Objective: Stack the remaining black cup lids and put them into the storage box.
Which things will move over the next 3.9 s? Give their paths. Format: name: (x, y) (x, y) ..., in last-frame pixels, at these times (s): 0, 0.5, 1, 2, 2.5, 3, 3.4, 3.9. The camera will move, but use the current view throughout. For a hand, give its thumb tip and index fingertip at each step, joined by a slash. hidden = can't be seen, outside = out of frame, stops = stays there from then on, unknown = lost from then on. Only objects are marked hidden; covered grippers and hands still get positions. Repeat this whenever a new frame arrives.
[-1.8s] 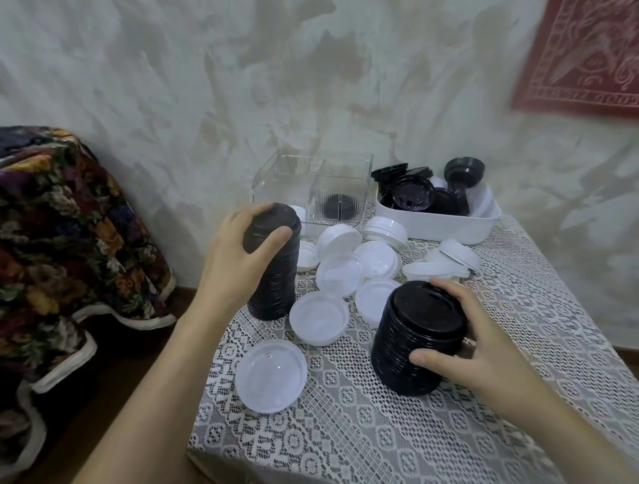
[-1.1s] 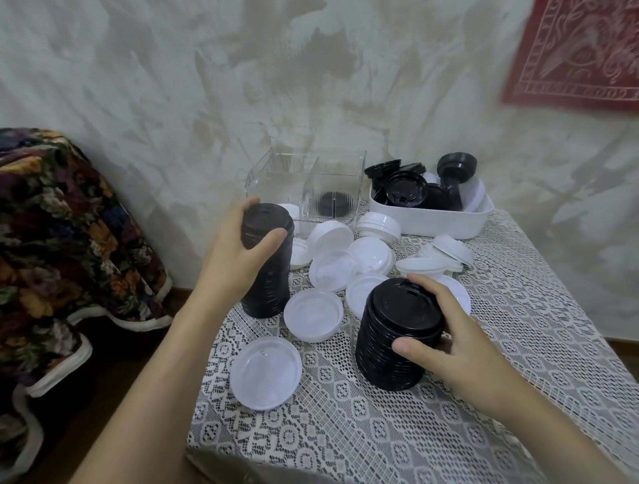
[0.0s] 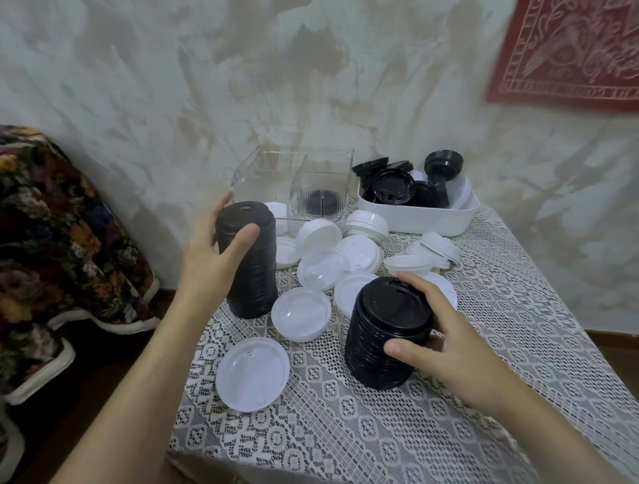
short stack of black cup lids: (386, 331) (390, 333) (429, 336) (426, 330) (424, 319) (424, 315) (424, 316) (437, 347)
white plastic tub: (417, 215) (417, 215) (417, 215) (417, 215) (417, 215) (417, 215) (414, 216) (432, 249)
black cup lid: (392, 187) (392, 187) (392, 187) (392, 187) (399, 184) (387, 190) (406, 236) (406, 236)
left hand: (258, 227)/(236, 193) (379, 313)/(374, 271) (432, 329)/(415, 269) (438, 326)/(430, 272) (430, 337)/(419, 268) (430, 343)/(419, 268) (430, 343)/(419, 270) (445, 377)/(430, 289)
right hand: (383, 350)/(393, 276) (392, 360)/(402, 274) (438, 349)/(436, 276) (464, 301)/(443, 277) (418, 190)/(418, 183) (391, 192)/(399, 188) (405, 218)/(406, 207) (421, 252)/(418, 237)

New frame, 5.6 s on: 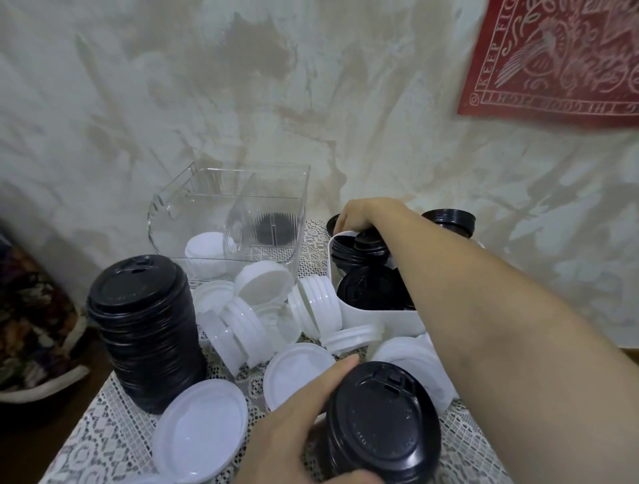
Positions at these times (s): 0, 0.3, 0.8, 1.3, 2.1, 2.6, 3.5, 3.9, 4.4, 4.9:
short stack of black cup lids: (379, 429) (383, 430) (393, 467) outside outside outside outside outside outside outside
black cup lid: (334, 224) (328, 204) (376, 227) (413, 394) (407, 431) (414, 440) (412, 433) (405, 431) stops
black cup lid: (370, 288) (370, 288) (370, 288) (370, 288) (370, 288) (370, 288) (370, 288) (370, 288) (370, 288) (388, 295)
left hand: (377, 364)/(357, 396) (318, 413)/(311, 374) outside/(379, 371) outside/(391, 375) outside/(371, 361) outside/(393, 370) outside/(405, 373) outside/(405, 383) outside/(397, 375) outside/(395, 374)
right hand: (344, 242)/(338, 244) (349, 214)/(342, 210) (398, 234)/(394, 228) (438, 352)/(414, 344) outside/(402, 366) outside/(417, 406) outside/(411, 375) (466, 338)/(449, 321) (381, 285)/(382, 268) (417, 289)/(409, 274)

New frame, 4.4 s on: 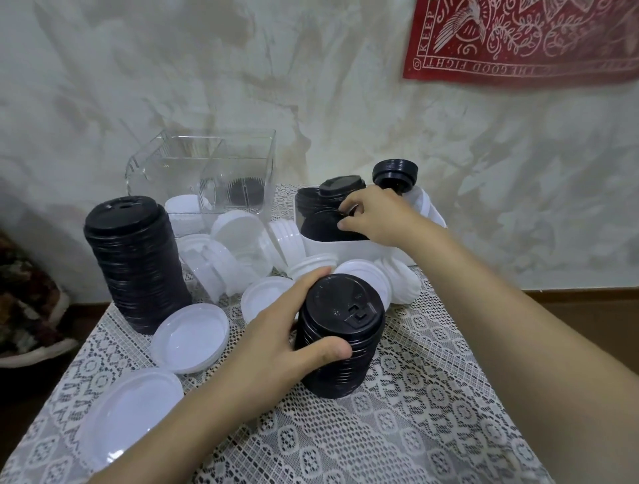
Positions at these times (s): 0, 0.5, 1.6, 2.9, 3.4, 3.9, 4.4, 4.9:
black cup lid: (327, 226) (336, 218) (348, 298) (345, 303) (344, 300) (345, 300) (345, 300) hidden
black cup lid: (372, 221) (372, 221) (372, 221) (372, 221) (372, 221) (369, 220) (377, 210) (360, 288)
left hand: (353, 348)/(338, 269) (354, 350)/(336, 266) (353, 357)/(329, 263) (343, 361)/(337, 284) (337, 339)/(336, 273) (336, 341)/(330, 273) (335, 338)/(330, 272) (337, 337)/(336, 271)
right hand: (336, 223)/(338, 211) (358, 214)/(352, 204) (361, 331)/(352, 271) (360, 344)/(343, 270) (369, 316)/(348, 270) (376, 218)/(371, 194) (392, 204)/(391, 190) (379, 265)/(366, 258)

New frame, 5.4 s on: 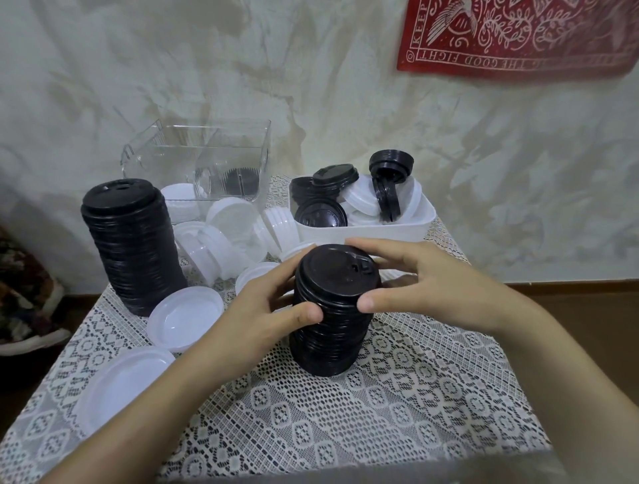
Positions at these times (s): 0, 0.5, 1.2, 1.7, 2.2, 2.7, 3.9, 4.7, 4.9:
black cup lid: (321, 214) (321, 214) (321, 214) (321, 214) (321, 214) (321, 214) (339, 260) (336, 270) (336, 271)
left hand: (334, 311)/(328, 255) (326, 312)/(321, 243) (330, 332)/(320, 248) (329, 314)/(325, 250) (335, 317)/(330, 252) (340, 317)/(329, 252) (334, 315)/(331, 251) (335, 323)/(332, 254) (333, 326)/(332, 256)
right hand: (355, 311)/(335, 250) (357, 309)/(334, 244) (344, 320)/(335, 255) (361, 280)/(344, 252) (366, 276)/(349, 257) (339, 209)/(335, 198) (366, 293)/(354, 261) (349, 304)/(339, 242) (356, 308)/(336, 242)

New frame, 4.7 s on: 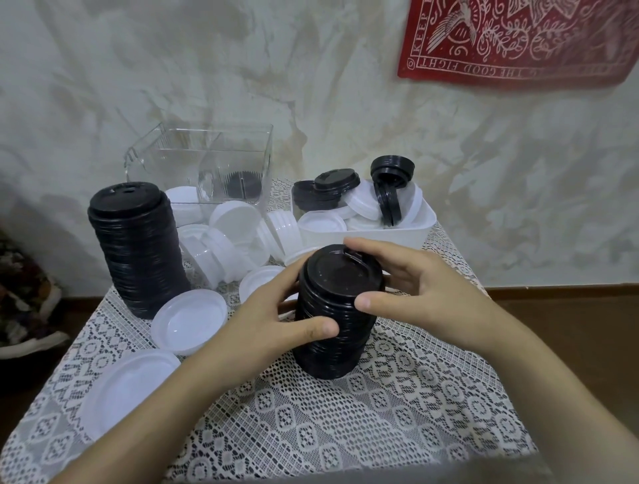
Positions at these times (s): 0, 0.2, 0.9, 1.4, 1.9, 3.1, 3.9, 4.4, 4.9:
black cup lid: (336, 180) (336, 180) (336, 180) (336, 180) (336, 180) (336, 180) (331, 182) (341, 208) (323, 207)
left hand: (340, 326)/(337, 257) (339, 329)/(337, 259) (339, 331)/(335, 260) (340, 334)/(333, 262) (342, 338)/(327, 242) (347, 311)/(332, 250) stops
right hand: (354, 308)/(344, 246) (362, 312)/(341, 246) (351, 315)/(347, 239) (346, 314)/(344, 256) (357, 313)/(350, 249) (367, 201)/(357, 198) (329, 199)/(319, 177) (348, 221)/(341, 208) (346, 223)/(349, 218)

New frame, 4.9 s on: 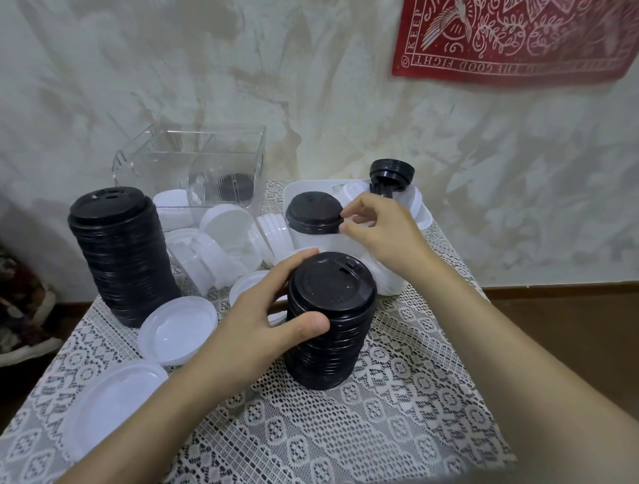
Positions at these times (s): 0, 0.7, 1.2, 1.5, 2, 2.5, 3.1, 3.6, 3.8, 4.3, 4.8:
black cup lid: (315, 210) (329, 189) (333, 275) stops
small bunch of nested black lids: (313, 227) (313, 227) (313, 227) (313, 227) (313, 227) (313, 227) (313, 227) (313, 227) (310, 217) (351, 210) (378, 233)
left hand: (335, 321)/(323, 255) (331, 323)/(319, 250) (335, 322)/(326, 260) (322, 314)/(313, 243) (327, 320)/(320, 247) (333, 321)/(322, 249) (328, 337)/(318, 251) (333, 323)/(323, 252) (336, 325)/(324, 253) (334, 328)/(325, 253) (332, 323)/(326, 251)
right hand: (340, 225)/(342, 221) (336, 206)/(338, 186) (352, 313)/(331, 256) (356, 319)/(335, 264) (358, 321)/(338, 270) (350, 320)/(339, 268) (355, 319)/(338, 270) (349, 226)/(340, 215) (323, 227)/(318, 224) (378, 195)/(367, 201) (366, 249)/(387, 209)

